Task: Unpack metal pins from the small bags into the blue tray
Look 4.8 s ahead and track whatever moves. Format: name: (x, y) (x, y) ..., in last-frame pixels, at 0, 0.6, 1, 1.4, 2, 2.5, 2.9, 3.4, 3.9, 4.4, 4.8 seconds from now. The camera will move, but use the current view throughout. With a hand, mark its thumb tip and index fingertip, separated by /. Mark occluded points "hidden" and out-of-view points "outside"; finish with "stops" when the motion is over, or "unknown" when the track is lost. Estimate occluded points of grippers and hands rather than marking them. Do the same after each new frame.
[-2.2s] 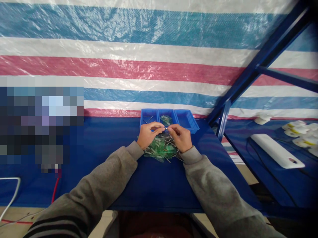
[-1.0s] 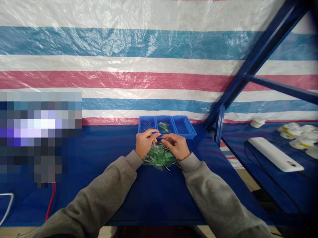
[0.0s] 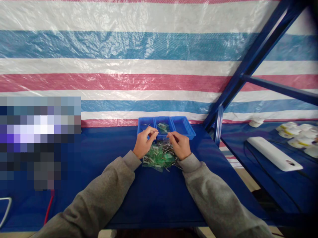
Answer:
left hand: (158, 134)/(158, 133) (158, 135)/(161, 134) (160, 136)/(161, 134) (158, 134)/(159, 132) (148, 128)/(147, 119) (152, 133)/(154, 132) (157, 141)/(160, 141) (158, 141)/(159, 141) (159, 139)/(161, 140) (161, 137)/(161, 128) (162, 137)/(163, 137)
right hand: (169, 135)/(167, 139) (169, 135)/(166, 138) (163, 141)/(162, 140) (166, 138)/(166, 146) (166, 137)/(165, 139) (171, 139)/(171, 140) (172, 139)/(172, 140) (168, 140)/(176, 141) (171, 140)/(170, 141) (172, 135)/(168, 134) (168, 137)/(167, 135)

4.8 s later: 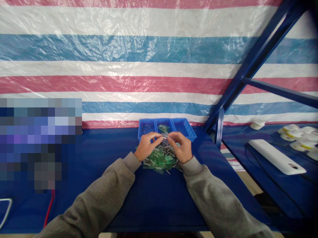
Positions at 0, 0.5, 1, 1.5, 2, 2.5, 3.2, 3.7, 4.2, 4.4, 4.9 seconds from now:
left hand: (163, 139)/(163, 139) (160, 139)/(161, 141) (162, 136)/(161, 137) (161, 135)/(161, 132) (163, 139)/(163, 139) (162, 137)/(161, 135) (164, 138)/(163, 141) (161, 134)/(161, 134) (163, 137)/(161, 129) (163, 136)/(164, 133) (163, 137)/(161, 134)

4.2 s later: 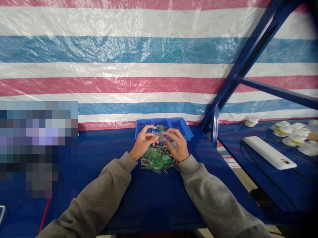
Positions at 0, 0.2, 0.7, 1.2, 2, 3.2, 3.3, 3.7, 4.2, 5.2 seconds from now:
left hand: (159, 137)/(158, 130) (159, 136)/(160, 133) (160, 137)/(158, 134) (160, 137)/(160, 139) (161, 137)/(160, 137) (159, 135)/(157, 134) (158, 134)/(159, 137) (160, 137)/(158, 133) (161, 138)/(160, 139) (163, 141)/(163, 138)

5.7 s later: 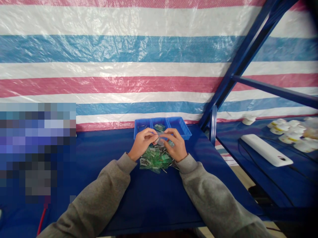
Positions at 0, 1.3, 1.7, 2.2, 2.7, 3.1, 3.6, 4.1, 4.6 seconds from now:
small clear plastic bag: (160, 139) (163, 135) (178, 131) stops
metal pin: hidden hidden hidden hidden hidden hidden (161, 147) (161, 136) (160, 137)
left hand: (158, 136)/(157, 135) (156, 134)/(156, 132) (151, 130)/(151, 129) (150, 131)/(150, 130) (150, 131)/(151, 131) (149, 131)/(151, 131) (150, 130)/(151, 130) (159, 138)/(159, 139) (157, 136)/(156, 143)
right hand: (165, 139)/(161, 136) (169, 135)/(168, 135) (184, 126)/(184, 124) (160, 151)/(163, 147) (161, 149)/(163, 148) (161, 150)/(163, 149) (162, 146)/(163, 148) (165, 136)/(166, 140) (164, 138)/(163, 142)

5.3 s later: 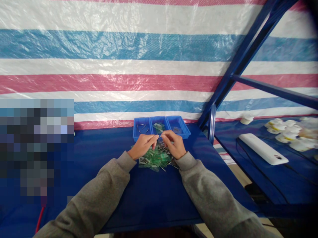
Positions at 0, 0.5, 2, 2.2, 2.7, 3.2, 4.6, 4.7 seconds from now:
left hand: (158, 137)/(155, 149) (157, 135)/(154, 145) (156, 135)/(155, 139) (158, 137)/(158, 139) (158, 137)/(154, 135) (157, 135)/(156, 140) (156, 135)/(159, 134) (156, 135)/(159, 134)

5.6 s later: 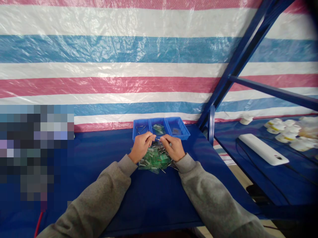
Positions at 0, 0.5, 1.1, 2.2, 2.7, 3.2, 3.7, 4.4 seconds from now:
left hand: (155, 136)/(154, 142) (157, 139)/(158, 139) (155, 136)/(153, 143) (160, 143)/(161, 144) (157, 138)/(157, 139) (155, 137)/(157, 137) (156, 137)/(156, 137) (158, 143)/(160, 142)
right hand: (161, 140)/(160, 143) (163, 137)/(164, 145) (162, 139)/(161, 139) (166, 135)/(164, 140) (166, 136)/(163, 136) (161, 139)/(160, 139) (164, 137)/(161, 138) (167, 135)/(163, 138)

